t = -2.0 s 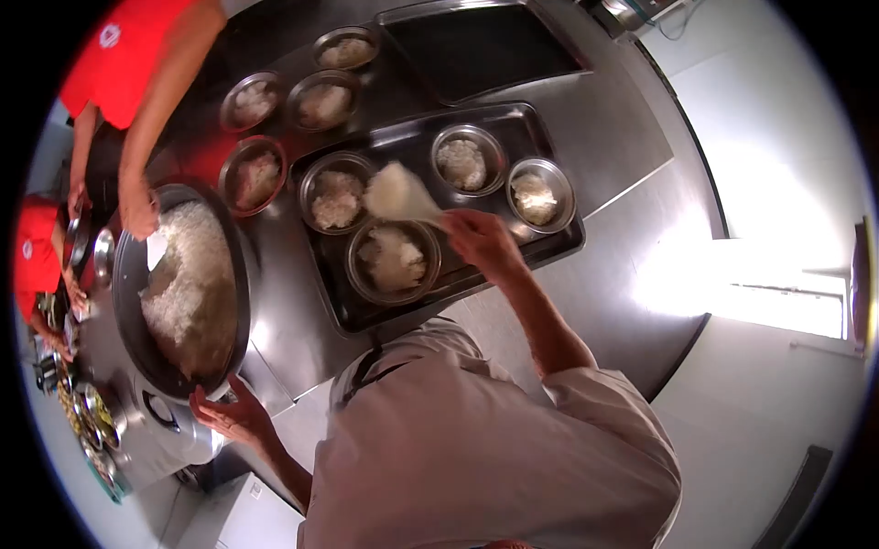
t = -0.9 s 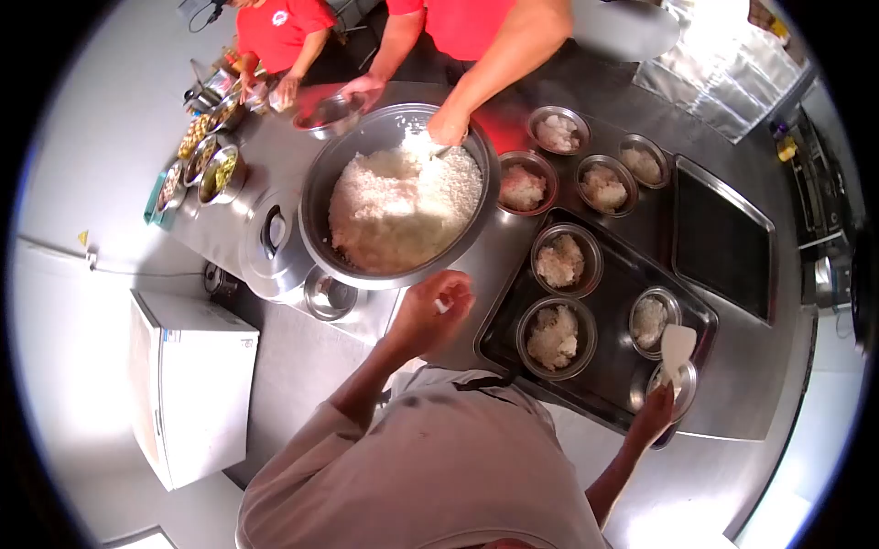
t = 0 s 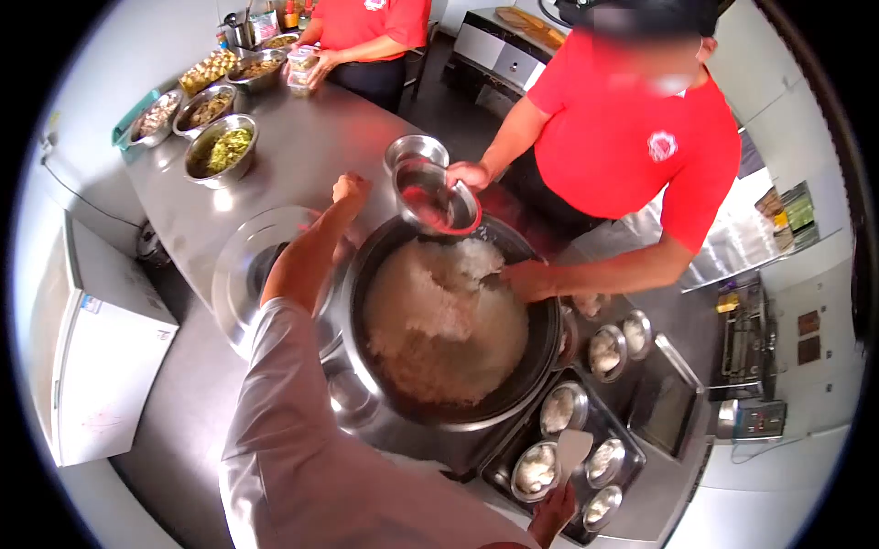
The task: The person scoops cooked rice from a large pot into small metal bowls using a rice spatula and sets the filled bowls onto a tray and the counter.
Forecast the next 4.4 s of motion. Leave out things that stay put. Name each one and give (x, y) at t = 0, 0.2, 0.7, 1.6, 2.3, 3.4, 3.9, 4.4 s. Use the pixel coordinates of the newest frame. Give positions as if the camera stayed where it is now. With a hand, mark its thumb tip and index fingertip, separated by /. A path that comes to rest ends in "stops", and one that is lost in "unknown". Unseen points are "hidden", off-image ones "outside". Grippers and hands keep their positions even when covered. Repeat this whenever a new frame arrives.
white rice spatula: (570, 457) (569, 458) (556, 450) (546, 459) (551, 427) (554, 448) (535, 452) (481, 441)
steel bowl: (415, 154) (415, 154) (415, 154) (406, 166) (297, 252) (451, 456) (479, 499) (447, 472)
left hand: (368, 181)/(362, 182) (394, 167)/(380, 173) (388, 162)/(381, 162) (396, 162)/(390, 168) (275, 262)/(284, 265) (368, 425)/(375, 421) (438, 487)/(432, 492) (413, 468)/(412, 469)
right hand: (562, 483)/(561, 476) (561, 484)/(562, 474) (550, 476)/(549, 469) (539, 484)/(536, 480) (552, 464)/(547, 452) (536, 479)/(529, 487) (518, 482)/(515, 482) (474, 472)/(478, 470)

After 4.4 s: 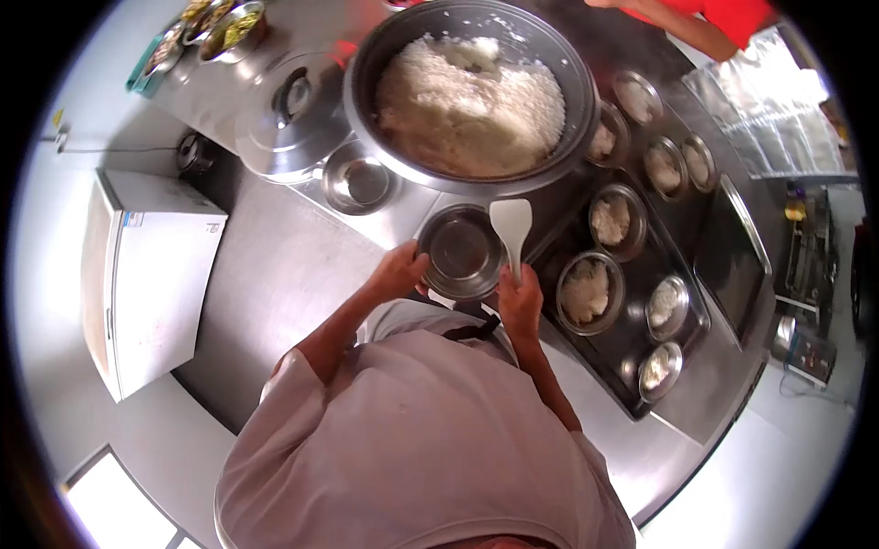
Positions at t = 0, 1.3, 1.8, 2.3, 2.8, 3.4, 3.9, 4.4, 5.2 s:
white rice spatula: (512, 231) (525, 224) (526, 218) (522, 220) (539, 217) (554, 225) (546, 222) (539, 223) (523, 225)
steel bowl: (461, 251) (471, 245) (470, 237) (463, 238) (471, 240) (462, 233) (474, 244) stops
steel bowl: hidden hidden hidden hidden hidden (496, 250) (508, 271) (502, 275) hidden
left hand: (428, 257)/(429, 263) (421, 242)/(413, 231) (418, 234)/(409, 227) (417, 231)/(407, 234) (424, 228)/(415, 232) (433, 235)/(433, 242) (447, 243)/(444, 252) (443, 238)/(439, 247) (438, 235)/(432, 237)
right hand: (505, 272)/(511, 273) (514, 264)/(519, 270) (515, 259)/(516, 264) (511, 256)/(513, 263) (522, 255)/(519, 260) (538, 259)/(529, 261) (534, 260)/(526, 268) (527, 265)/(520, 269) (510, 270)/(509, 271)

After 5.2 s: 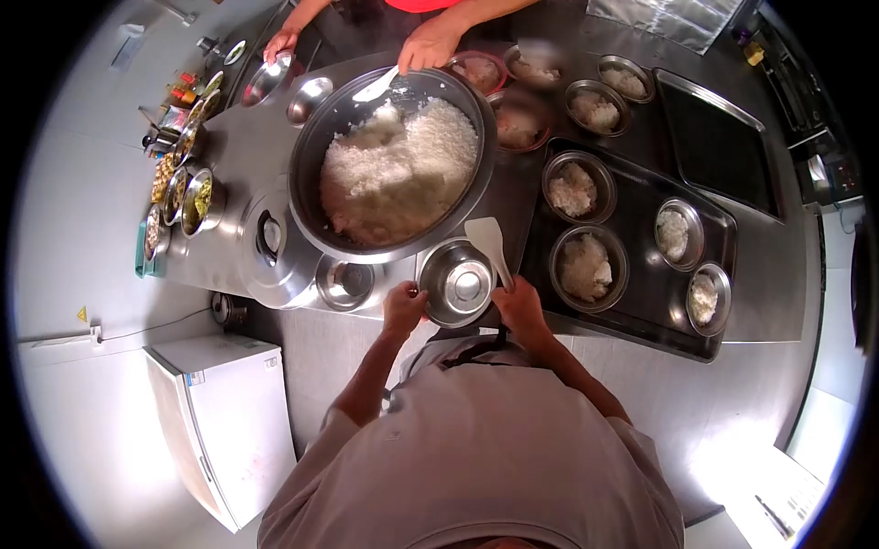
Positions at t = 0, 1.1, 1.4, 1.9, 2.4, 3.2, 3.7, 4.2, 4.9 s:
white rice spatula: (489, 246) (481, 170) (436, 170) (438, 162) (448, 165) (420, 205) (407, 187) (380, 144) (412, 167)
steel bowl: (455, 283) (323, 275) (319, 218) (326, 197) (330, 192) (331, 191) (304, 207) (376, 192) (341, 201)
left hand: (426, 292)/(424, 296) (303, 308)/(307, 304) (298, 261)/(309, 265) (304, 239)/(315, 240) (310, 232)/(319, 238) (308, 232)/(319, 242) (269, 235)/(274, 249) (333, 199)/(338, 210) (303, 228)/(311, 236)
right hand: (496, 291)/(501, 290) (523, 206)/(519, 200) (462, 170)/(467, 164) (448, 145)/(460, 142) (449, 157)/(459, 151) (425, 192)/(431, 191) (427, 163)/(442, 170) (409, 137)/(426, 135) (433, 161)/(442, 160)

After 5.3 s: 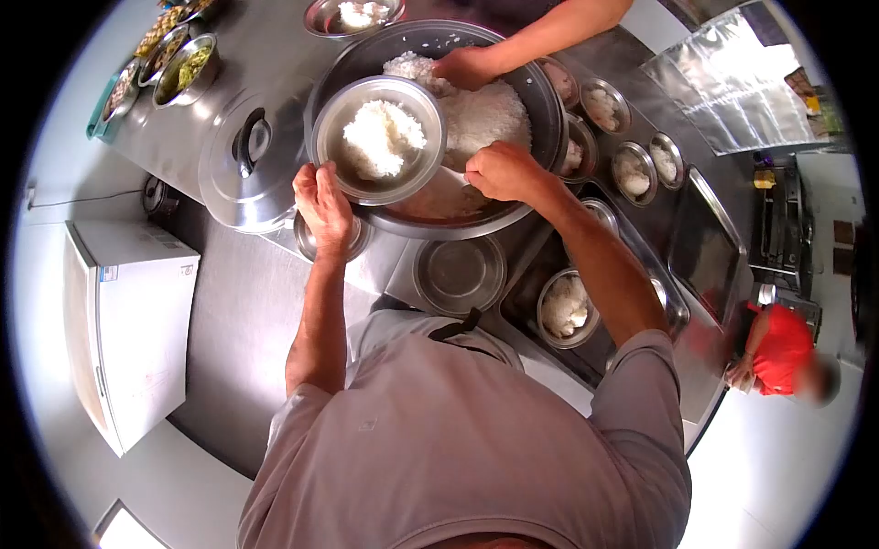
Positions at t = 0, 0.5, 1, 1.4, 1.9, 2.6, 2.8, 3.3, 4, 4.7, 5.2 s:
white rice spatula: (457, 174) (439, 179) (429, 185) (421, 190) (463, 177) (639, 243) (619, 265) (639, 345) (648, 403) (635, 423) (640, 394)
steel bowl: (379, 140) (378, 136) (377, 133) (375, 133) (356, 115) (539, 199) (582, 230) (624, 305) (610, 358) stops
small steel bowl of rice: (646, 307) (646, 307) (646, 307) (646, 307) (646, 307) (646, 307) (646, 307) (646, 307) (646, 307) (659, 309) (663, 312)
left hand: (329, 168)/(334, 168) (331, 167)/(333, 167) (332, 166)/(331, 170) (327, 166)/(333, 165) (292, 138)/(299, 132) (488, 171)/(475, 183) (544, 202)/(528, 213) (612, 277)/(596, 274) (614, 340)/(615, 326) (648, 317)/(646, 309) (602, 336)/(599, 333)
right hand: (470, 178)/(480, 180) (448, 180)/(453, 181) (411, 186)/(414, 185) (429, 190)/(435, 192) (489, 197)/(476, 205) (640, 285)/(639, 278) (615, 309)/(621, 306) (638, 379)/(637, 372) (637, 427)/(632, 419) (623, 443)/(618, 436) (627, 419)/(623, 411)

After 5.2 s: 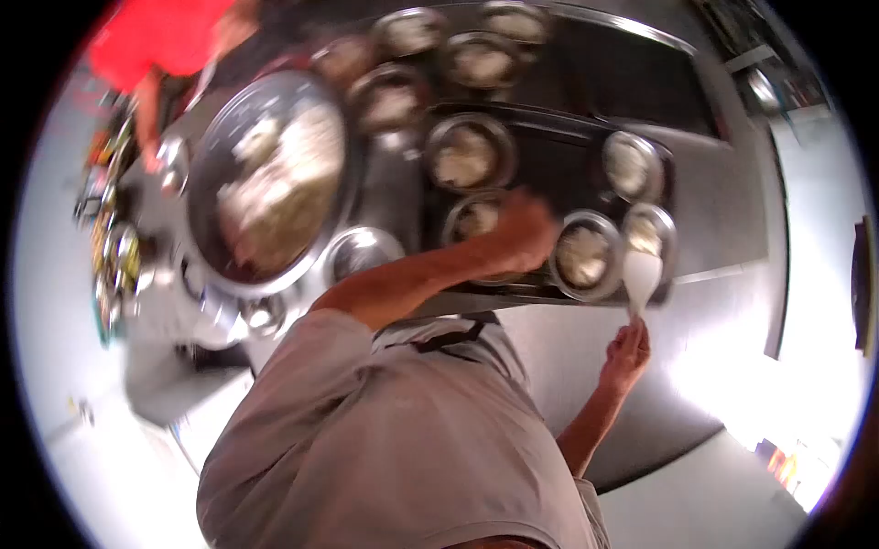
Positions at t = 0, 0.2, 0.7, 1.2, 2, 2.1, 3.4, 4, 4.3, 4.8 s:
white rice spatula: (640, 281) (622, 249) (493, 181) (346, 206) (288, 164) (294, 164) (301, 229) (281, 221) (266, 240) (258, 232)
steel bowl: (361, 257) (361, 257) (361, 257) (361, 257) (361, 257) (361, 257) (361, 257) (358, 280) (334, 298) (303, 320)
left hand: (541, 245)/(537, 243) (516, 263)/(515, 249) (333, 291)/(325, 277) (297, 333)/(301, 336) (272, 288)/(242, 282) (278, 281)/(243, 274) (287, 303)/(255, 301) (332, 311)/(337, 304) (321, 332)/(327, 322) (292, 354)/(301, 341)
right hand: (638, 321)/(630, 312) (625, 292)/(615, 285) (522, 221)/(516, 218) (384, 224)/(383, 217) (297, 138)/(307, 138) (299, 139)/(308, 135) (302, 210)/(313, 202) (281, 212)/(296, 201) (266, 235)/(285, 227) (264, 211)/(279, 216)

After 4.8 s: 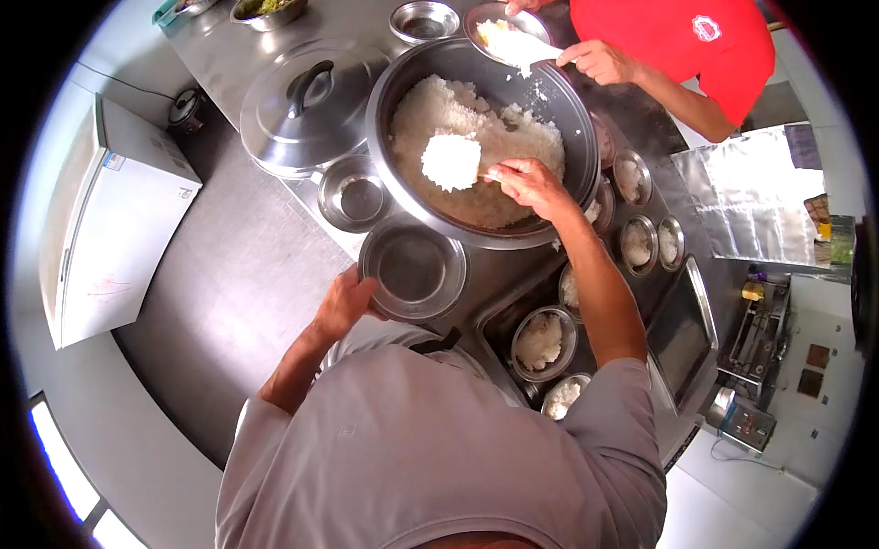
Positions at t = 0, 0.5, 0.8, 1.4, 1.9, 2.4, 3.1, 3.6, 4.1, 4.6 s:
white rice spatula: (460, 166) (462, 232) (451, 246) (474, 151) (459, 149) (461, 169) (456, 181) (481, 177) (499, 267) (515, 297)
steel bowl: (412, 266) (415, 276) (418, 283) (428, 275) (430, 268) (429, 268) (433, 271) (439, 278) (457, 297) (494, 302)
left hand: (374, 280)/(385, 276) (375, 284)/(388, 287) (380, 290)/(389, 280) (392, 284)/(402, 270) (392, 278)/(401, 267) (389, 278)/(399, 265) (391, 280)/(399, 268) (398, 287)/(407, 277) (416, 300)/(428, 288) (448, 303)/(459, 292)
right hand: (493, 169)/(487, 181) (497, 239)/(500, 234) (480, 274)/(494, 277) (503, 155)/(513, 160) (470, 149)/(482, 148) (476, 169)/(477, 173) (471, 182)/(472, 185) (511, 182)/(506, 192) (531, 284)/(532, 282) (524, 342)/(529, 327)

